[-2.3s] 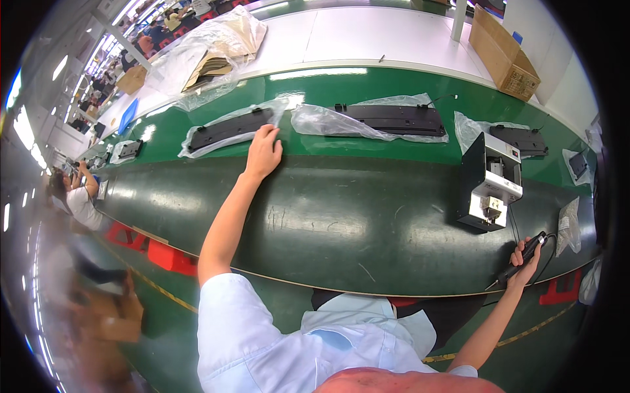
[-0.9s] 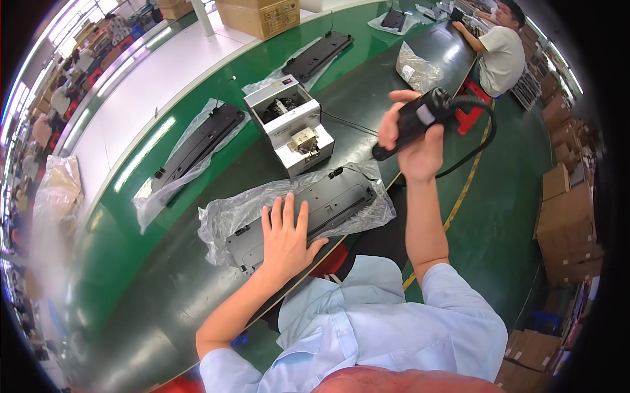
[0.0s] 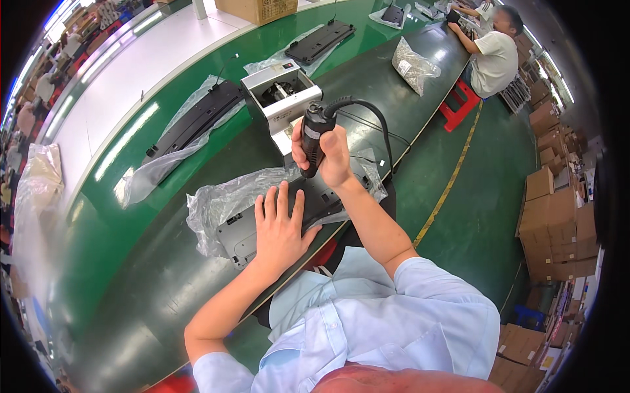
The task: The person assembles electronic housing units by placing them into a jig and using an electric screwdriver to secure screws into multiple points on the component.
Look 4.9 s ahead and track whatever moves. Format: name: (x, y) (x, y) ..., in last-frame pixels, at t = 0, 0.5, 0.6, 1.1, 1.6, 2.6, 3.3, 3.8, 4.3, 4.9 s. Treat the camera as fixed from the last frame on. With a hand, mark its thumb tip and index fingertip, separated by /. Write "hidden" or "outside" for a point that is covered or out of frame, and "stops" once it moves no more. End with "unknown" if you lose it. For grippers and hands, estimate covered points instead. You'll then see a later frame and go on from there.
black electric screwdriver: (314, 138) (334, 100) (338, 116) (329, 98) (362, 158) (362, 119) (364, 116) (336, 106) (405, 150) (410, 151)
right hand: (333, 135)/(297, 137) (357, 101)/(314, 95) (364, 119)/(317, 110) (354, 97)/(312, 90) (394, 162)/(342, 151) (396, 119)/(343, 104) (386, 106)/(350, 110) (364, 108)/(318, 100) (432, 154)/(385, 140) (440, 160)/(387, 140)

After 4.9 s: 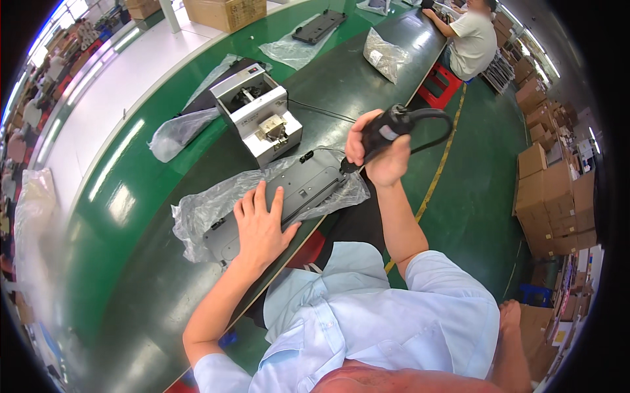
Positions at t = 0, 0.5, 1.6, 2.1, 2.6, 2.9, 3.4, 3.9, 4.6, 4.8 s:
black electric screwdriver: (379, 136) (294, 101) (292, 100) (290, 169) (315, 129) (298, 110) (236, 172) (290, 105) (268, 208) (265, 215)
black keyboard housing with plastic wrap: (276, 205) (295, 191) (292, 195) stops
left hand: (295, 226)/(280, 190) (300, 224)/(283, 195) (280, 238)/(253, 208) (278, 238)/(252, 209) (279, 237)/(249, 209) (281, 237)/(246, 211) (283, 236)/(249, 211) (284, 236)/(249, 207) stops
right hand: (411, 140)/(355, 128) (314, 100)/(275, 99) (316, 96)/(278, 96) (318, 171)/(275, 173) (341, 141)/(287, 127) (324, 102)/(279, 105) (248, 170)/(224, 174) (314, 106)/(270, 99) (294, 205)/(252, 209) (283, 229)/(251, 224)

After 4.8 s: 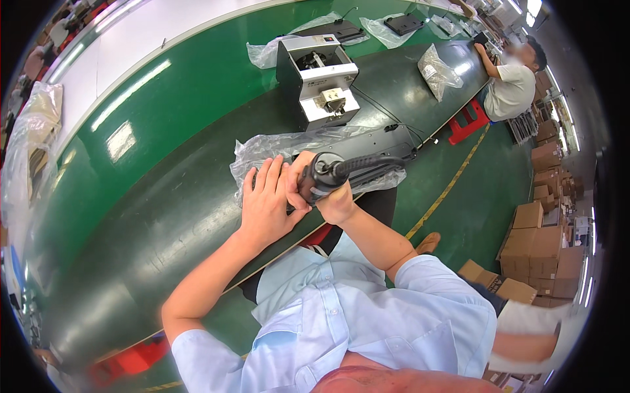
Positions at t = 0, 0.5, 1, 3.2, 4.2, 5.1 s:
black electric screwdriver: (320, 177) (427, 133) (398, 127) (405, 131) stops
black keyboard housing with plastic wrap: (330, 167) (317, 183) (245, 212) (126, 113) stops
left hand: (304, 209)/(286, 167) (253, 224)/(250, 171) (280, 210)/(280, 161) (192, 138)/(193, 134) stops
right hand: (346, 194)/(294, 184) (464, 121)/(412, 119) (399, 103)/(391, 105) (411, 110)/(400, 105) stops

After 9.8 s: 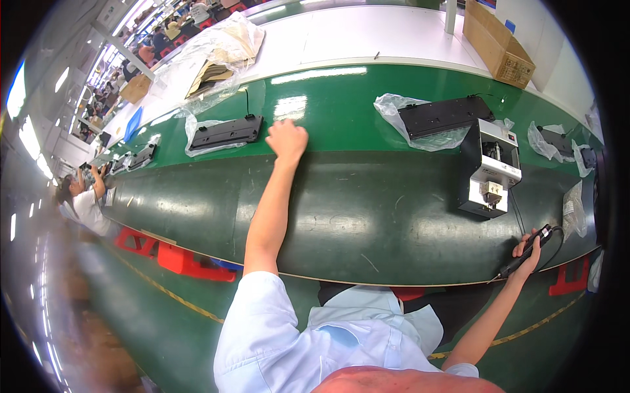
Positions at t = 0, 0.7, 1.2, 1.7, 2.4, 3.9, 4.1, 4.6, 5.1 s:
black electric screwdriver: (525, 252) (524, 249) (523, 248) (520, 241) (522, 242) (498, 203) (531, 200) (513, 230) (504, 237)
black keyboard housing with plastic wrap: (226, 133) (215, 134) (279, 124) (342, 122) (446, 241) (447, 237) (448, 236) (445, 235) hidden
left hand: (297, 130)/(291, 127) (238, 141)/(233, 140) (322, 121)/(320, 121) (349, 144)/(348, 108) (433, 274)/(459, 237) (441, 264)/(453, 227) stops
right hand: (538, 238)/(533, 228) (537, 236)/(532, 226) (537, 234)/(531, 225) (534, 231)/(529, 223) (536, 228)/(531, 218) (511, 208)/(491, 192) (535, 213)/(518, 184) (527, 240)/(506, 215) (517, 250)/(493, 229)

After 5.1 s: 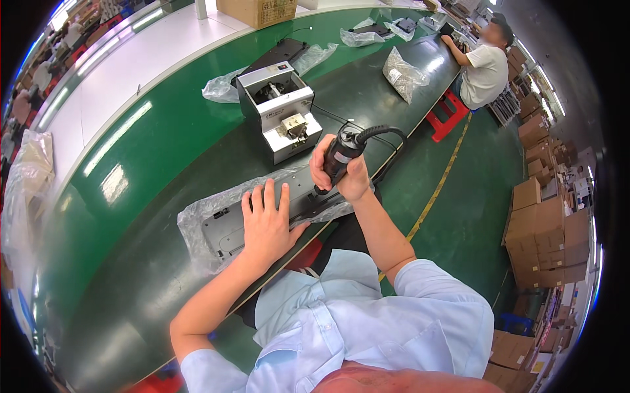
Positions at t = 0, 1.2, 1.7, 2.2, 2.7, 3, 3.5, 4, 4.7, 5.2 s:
black electric screwdriver: (337, 161) (360, 118) (355, 111) (366, 137) (385, 151) (383, 152) (344, 110) (327, 115) (340, 103) (329, 149)
black keyboard housing with plastic wrap: hidden (281, 208) (280, 208) (279, 209) (282, 208) (281, 207) (313, 186) stops
right hand: (361, 163)/(321, 162) (377, 107)/(348, 109) (372, 108)/(333, 103) (391, 136)/(348, 127) (406, 151)/(371, 145) (404, 153)/(368, 148) (367, 107)/(324, 99) (343, 108)/(308, 109) (354, 108)/(317, 97) (350, 149)/(310, 143)

